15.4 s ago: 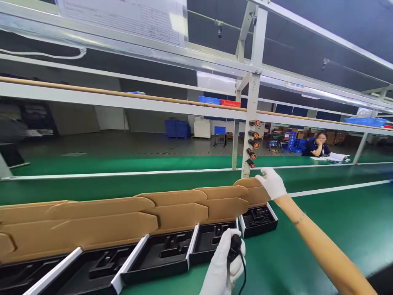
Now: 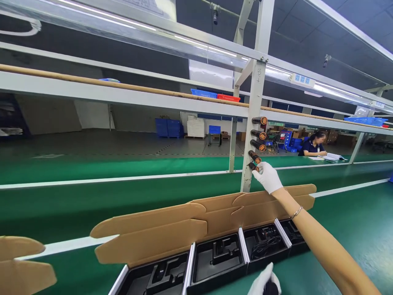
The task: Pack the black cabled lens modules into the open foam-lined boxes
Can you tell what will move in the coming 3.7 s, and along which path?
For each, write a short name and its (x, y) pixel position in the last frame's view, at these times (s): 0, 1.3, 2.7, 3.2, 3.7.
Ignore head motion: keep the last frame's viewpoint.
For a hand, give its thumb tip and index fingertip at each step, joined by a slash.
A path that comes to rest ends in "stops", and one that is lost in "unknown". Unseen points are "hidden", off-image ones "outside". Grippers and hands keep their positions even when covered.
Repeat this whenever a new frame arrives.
round black cap with orange label: (258, 169) hidden outside outside hidden
right hand: (255, 172)/(257, 169) (278, 245)/(275, 242) outside outside outside

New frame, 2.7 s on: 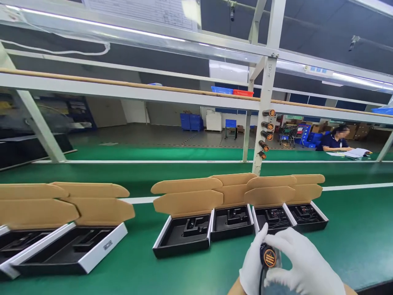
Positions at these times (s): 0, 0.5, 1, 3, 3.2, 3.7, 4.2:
black cabled lens module: (267, 256) (273, 273) (283, 272) (230, 235) (241, 216) (241, 210) (231, 217)
round black cap with orange label: (270, 258) (277, 274) hidden hidden hidden hidden hidden
left hand: (267, 221)/(272, 244) (269, 233)/(272, 266) (267, 247)/(279, 241) (213, 238)/(223, 238) (219, 210)/(221, 217) (238, 207)/(239, 211) (233, 240)/(230, 230)
right hand: (271, 272)/(262, 246) (279, 283)/(263, 259) (285, 279)/(271, 250) (226, 247)/(220, 227) (239, 219)/(233, 214) (244, 211)/(246, 212) (231, 228)/(236, 222)

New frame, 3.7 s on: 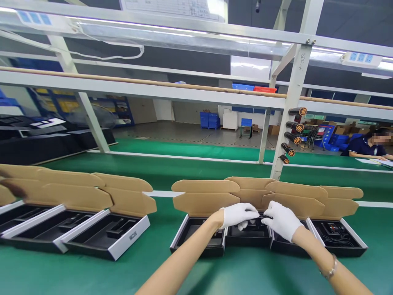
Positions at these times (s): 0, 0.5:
black cabled lens module: (261, 220) (248, 224)
left hand: (258, 217)/(259, 221) (251, 252)/(247, 239)
right hand: (263, 220)/(265, 221) (248, 237)/(253, 230)

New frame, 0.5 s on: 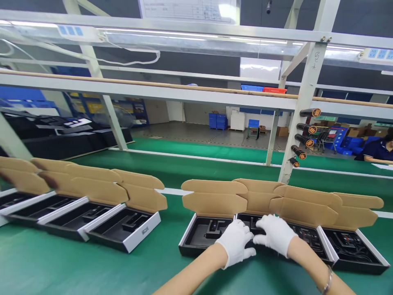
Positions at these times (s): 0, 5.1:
black cabled lens module: (255, 227) (295, 229)

